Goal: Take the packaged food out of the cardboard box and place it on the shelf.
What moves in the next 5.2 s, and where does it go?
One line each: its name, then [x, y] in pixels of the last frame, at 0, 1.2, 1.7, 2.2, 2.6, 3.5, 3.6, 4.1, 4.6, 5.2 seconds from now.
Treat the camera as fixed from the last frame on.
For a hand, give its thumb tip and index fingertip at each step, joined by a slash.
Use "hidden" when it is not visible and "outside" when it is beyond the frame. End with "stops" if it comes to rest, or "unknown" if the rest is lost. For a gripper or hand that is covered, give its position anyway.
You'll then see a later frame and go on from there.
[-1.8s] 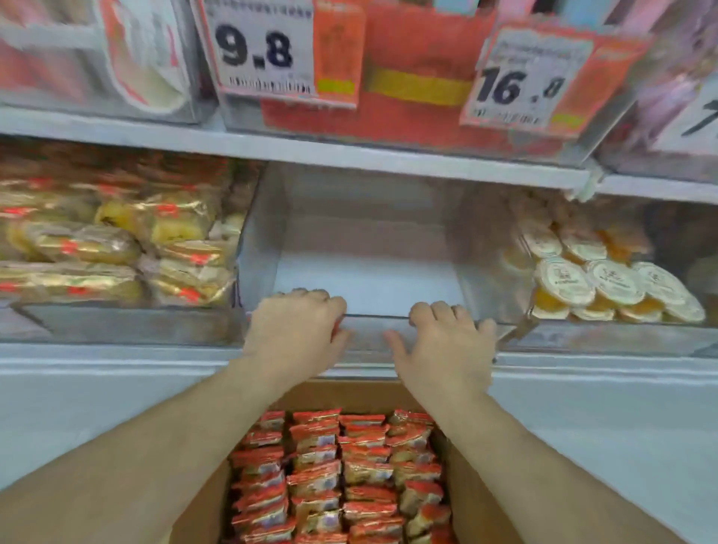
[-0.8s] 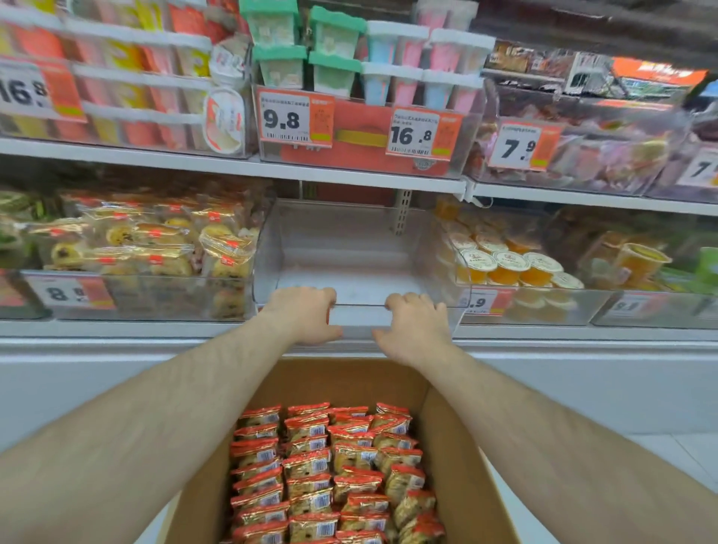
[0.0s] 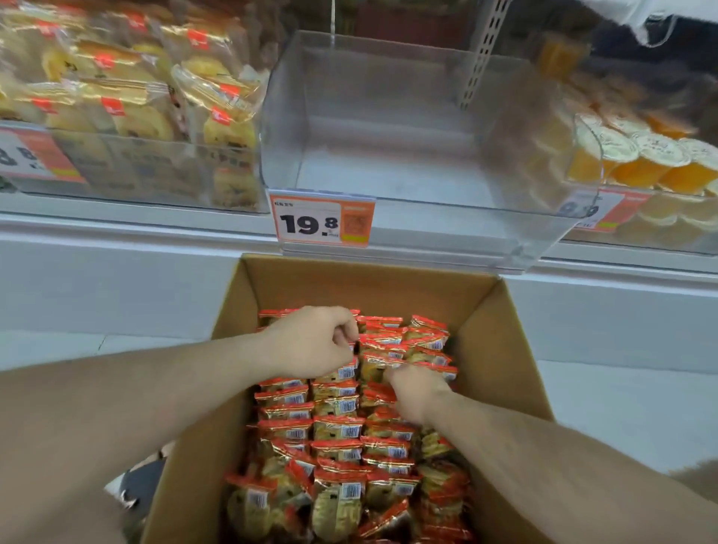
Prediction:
red-edged rice cracker packet: [384, 379] [314, 350] [311, 359] [337, 340] [370, 292] hidden hidden hidden hidden hidden
red-edged rice cracker packet: hidden [383, 400] [378, 402] [372, 328] [374, 284] [342, 118] [337, 123] [331, 119] stops
left hand: [346, 348]/[357, 344] [299, 346]/[330, 320] [313, 341]/[331, 326] [363, 289]/[375, 301] [376, 299]/[384, 214] [267, 149]/[265, 91] [268, 148]/[265, 87] [270, 147]/[265, 84] [287, 142]/[264, 84] [351, 329]/[358, 331]
right hand: [398, 396]/[390, 383] [407, 393]/[406, 398] [394, 408]/[394, 409] [407, 365]/[404, 366] [373, 283]/[402, 243] [336, 110]/[349, 110] [335, 114]/[349, 116] [337, 117]/[351, 116] [331, 120]/[345, 123] [376, 300]/[380, 307]

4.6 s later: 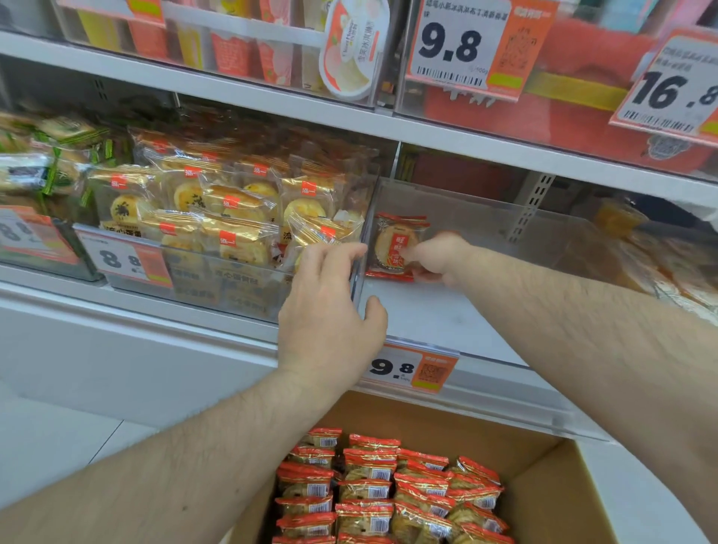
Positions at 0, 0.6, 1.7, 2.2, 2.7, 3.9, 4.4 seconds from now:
red-edged rice cracker packet: hidden hidden [358, 504] [355, 496] [430, 532] [437, 403] [469, 405]
red-edged rice cracker packet: hidden outside [422, 538] [437, 531] [479, 499] [551, 434] [494, 427]
left hand: [377, 290]/[366, 240] [417, 500]/[427, 506] [360, 505]/[382, 460] [373, 446]/[381, 450] [430, 414]/[469, 458] [422, 380]/[462, 310] [482, 420]/[485, 318]
right hand: [398, 251]/[409, 253] [446, 464]/[453, 476] [443, 521]/[450, 515] [468, 530]/[488, 543] outside [568, 483]/[499, 417] [503, 457]/[481, 389]

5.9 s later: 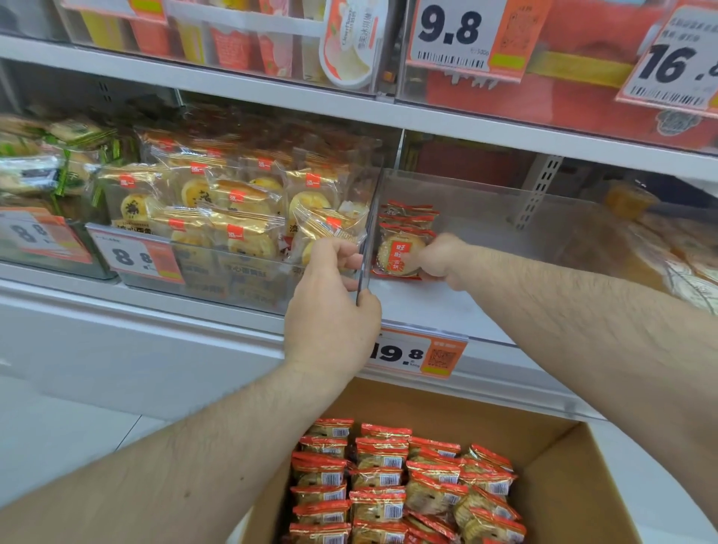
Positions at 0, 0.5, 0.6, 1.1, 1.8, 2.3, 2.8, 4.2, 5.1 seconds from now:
red-edged rice cracker packet: hidden hidden hidden outside [387, 529] [359, 498] [404, 486] hidden hidden
red-edged rice cracker packet: hidden hidden hidden [451, 527] [451, 527] [435, 493] [469, 474] [402, 263] [404, 261]
left hand: [370, 284]/[361, 248] [429, 343]/[433, 309] [433, 391]/[443, 371] [409, 496]/[430, 501] [378, 509]/[398, 490] [365, 468]/[380, 458] [417, 400]/[430, 438] [366, 291]/[364, 262] [366, 294]/[366, 264]
right hand: [396, 258]/[411, 253] [457, 263]/[461, 261] [476, 290]/[474, 292] outside outside [463, 502]/[453, 483] [512, 528]/[528, 535] [404, 267]/[413, 257] [406, 267]/[421, 265]

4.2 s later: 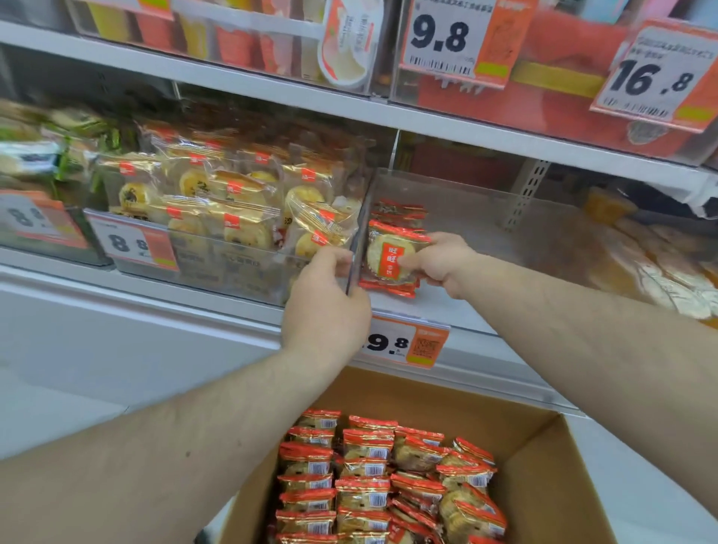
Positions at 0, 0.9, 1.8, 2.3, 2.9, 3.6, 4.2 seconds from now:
red-edged rice cracker packet: hidden hidden hidden [413, 480] [391, 485] [341, 467] [389, 467]
red-edged rice cracker packet: hidden hidden hidden hidden hidden [414, 452] [437, 449]
left hand: [357, 281]/[356, 253] [357, 283]/[358, 255] [381, 276]/[367, 249] [373, 486]/[388, 500] [395, 461]/[385, 455] [356, 433]/[364, 429] [425, 404]/[427, 431]
right hand: [394, 262]/[404, 253] [397, 262]/[411, 261] [428, 252]/[445, 265] [424, 492]/[420, 490] [415, 519]/[411, 495] [439, 461]/[426, 449] [469, 504]/[462, 494]

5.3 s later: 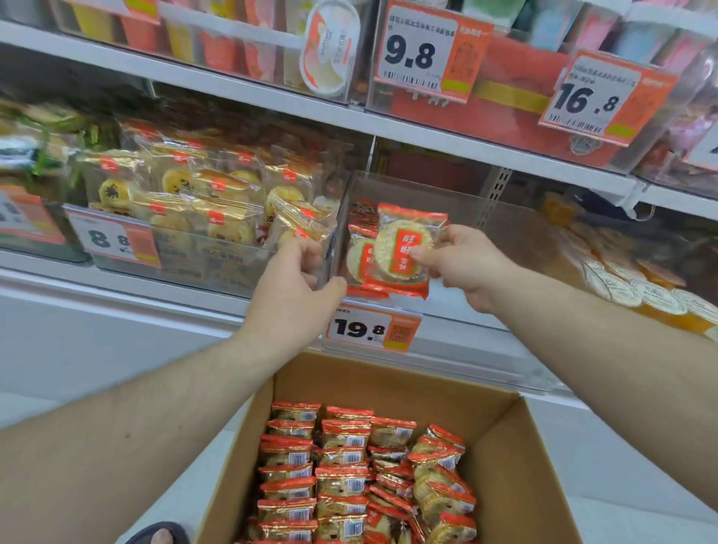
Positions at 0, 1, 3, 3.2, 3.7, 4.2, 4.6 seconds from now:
red-edged rice cracker packet: [405, 251] [368, 266] [378, 256] stops
red-edged rice cracker packet: hidden hidden [350, 468] [341, 457] [347, 430] [393, 400] [396, 394]
red-edged rice cracker packet: hidden hidden hidden outside [434, 476] [422, 396] [413, 376]
left hand: [344, 274]/[325, 247] [337, 276]/[337, 257] [352, 468]/[367, 437] [338, 455]/[356, 426] [361, 390]/[365, 390] [418, 378]/[422, 358] [410, 383]/[423, 298]
right hand: [408, 252]/[416, 244] [369, 271]/[378, 266] [393, 511]/[395, 481] outside [458, 499]/[472, 497] [438, 450]/[447, 448] [449, 382]/[485, 326]

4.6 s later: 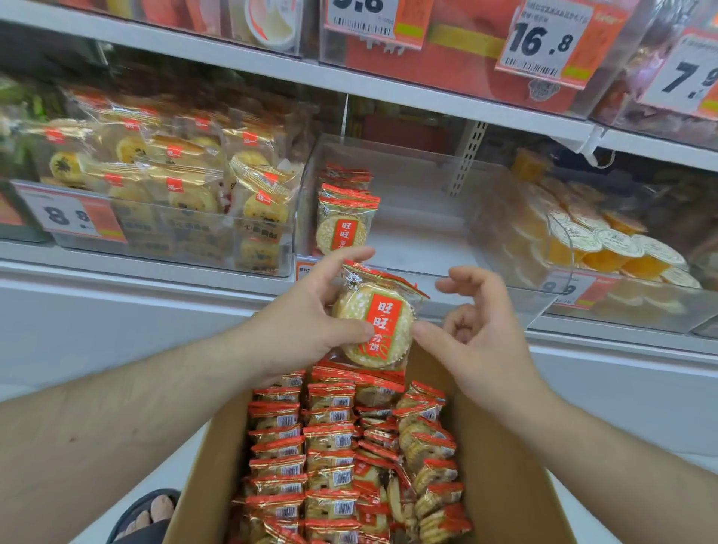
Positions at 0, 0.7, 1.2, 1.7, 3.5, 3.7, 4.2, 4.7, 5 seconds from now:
red-edged rice cracker packet: [361, 342] [382, 276] hidden hidden hidden hidden hidden hidden hidden
red-edged rice cracker packet: [376, 323] [394, 261] [341, 237] [334, 236] [343, 239] stops
red-edged rice cracker packet: hidden hidden hidden hidden [370, 492] [340, 459] [322, 428] [344, 405] [360, 404]
red-edged rice cracker packet: hidden hidden hidden hidden outside outside outside [398, 385] [377, 381]
left hand: [375, 332]/[384, 249] [366, 255]/[355, 222] [307, 235]/[296, 218] [303, 236]/[303, 221] unknown
right hand: [409, 325]/[444, 272] [388, 275]/[402, 261] [346, 249]/[353, 215] [335, 243]/[348, 233] [386, 498]/[398, 488] [367, 487]/[357, 460] outside [423, 414]/[428, 416] [404, 419]/[406, 420]

